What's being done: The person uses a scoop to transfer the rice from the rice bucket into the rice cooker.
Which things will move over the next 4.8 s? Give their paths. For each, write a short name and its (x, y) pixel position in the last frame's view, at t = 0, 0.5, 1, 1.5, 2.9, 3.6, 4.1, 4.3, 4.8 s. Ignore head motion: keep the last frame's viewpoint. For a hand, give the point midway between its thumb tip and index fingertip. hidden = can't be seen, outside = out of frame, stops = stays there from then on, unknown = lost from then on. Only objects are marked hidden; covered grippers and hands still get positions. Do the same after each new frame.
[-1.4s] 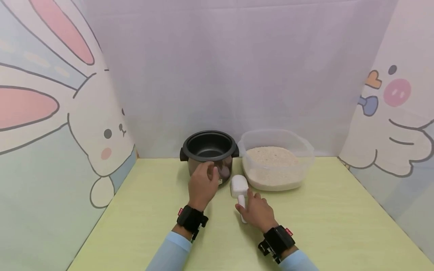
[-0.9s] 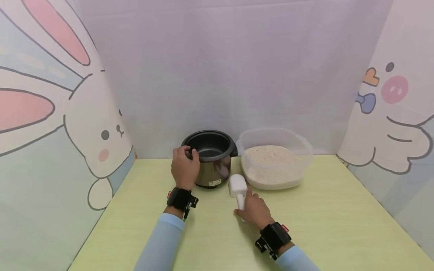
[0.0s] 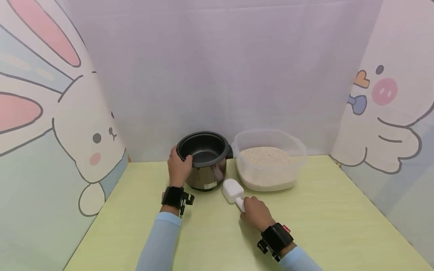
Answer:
white plastic rice scoop: (235, 193) (240, 192) (234, 169) (257, 132) (282, 146) (274, 153) (270, 156) (269, 156) (267, 159)
right hand: (248, 211) (256, 202) (250, 185) (268, 150) (283, 161) (278, 163) (276, 163) (275, 164) (273, 165)

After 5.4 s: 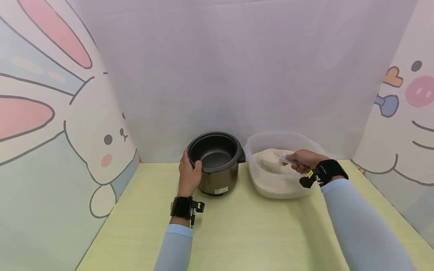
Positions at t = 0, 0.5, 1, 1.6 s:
white plastic rice scoop: (275, 160) (281, 149) (289, 139) (274, 128)
right hand: (287, 160) (292, 153) (297, 143) (282, 133)

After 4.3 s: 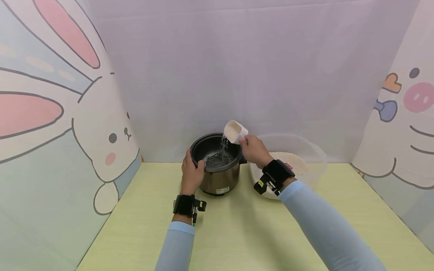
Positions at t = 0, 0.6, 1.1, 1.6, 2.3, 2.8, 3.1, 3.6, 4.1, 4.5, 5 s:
white plastic rice scoop: (237, 133) (236, 134) (235, 133) (235, 134) (234, 134) (233, 135) (232, 135) (229, 138) (228, 139) (234, 135) (252, 127)
right hand: (244, 144) (243, 147) (243, 145) (242, 146) (242, 146) (241, 145) (241, 145) (239, 149) (239, 150) (244, 146) (261, 138)

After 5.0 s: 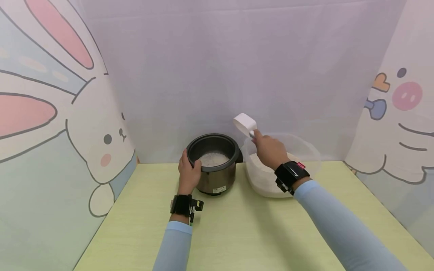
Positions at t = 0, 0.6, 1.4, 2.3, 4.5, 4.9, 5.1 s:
white plastic rice scoop: (247, 126) (270, 126) (286, 143) (291, 155) (274, 164) (272, 164) (270, 164)
right hand: (256, 137) (277, 139) (292, 154) (299, 165) (281, 168) stops

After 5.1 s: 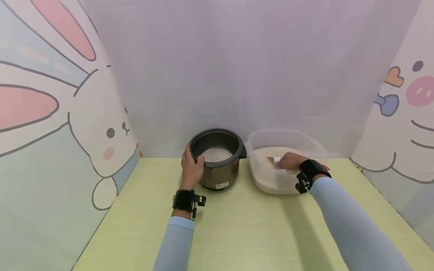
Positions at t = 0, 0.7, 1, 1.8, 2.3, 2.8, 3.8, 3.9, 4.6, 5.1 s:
white plastic rice scoop: (274, 161) (271, 159) (270, 156) (277, 143) (268, 127) (248, 123) (234, 128) (234, 128) (232, 129) (230, 130)
right hand: (283, 165) (280, 159) (280, 157) (286, 146) (276, 134) (257, 129) (246, 138) (245, 138) (240, 140) (240, 142)

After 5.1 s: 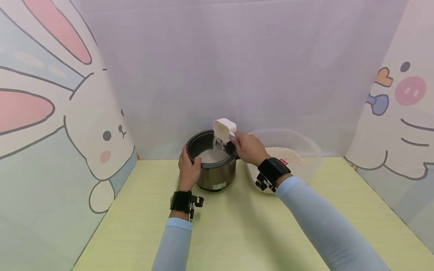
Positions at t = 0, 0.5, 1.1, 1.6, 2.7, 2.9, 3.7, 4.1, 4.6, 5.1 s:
white plastic rice scoop: (226, 131) (225, 132) (222, 134) (238, 126) (268, 145) (269, 147) (269, 160) (267, 161) (265, 163) (263, 161)
right hand: (236, 142) (235, 141) (234, 142) (248, 136) (275, 155) (276, 156) (279, 165) (275, 166) (272, 166) (272, 162)

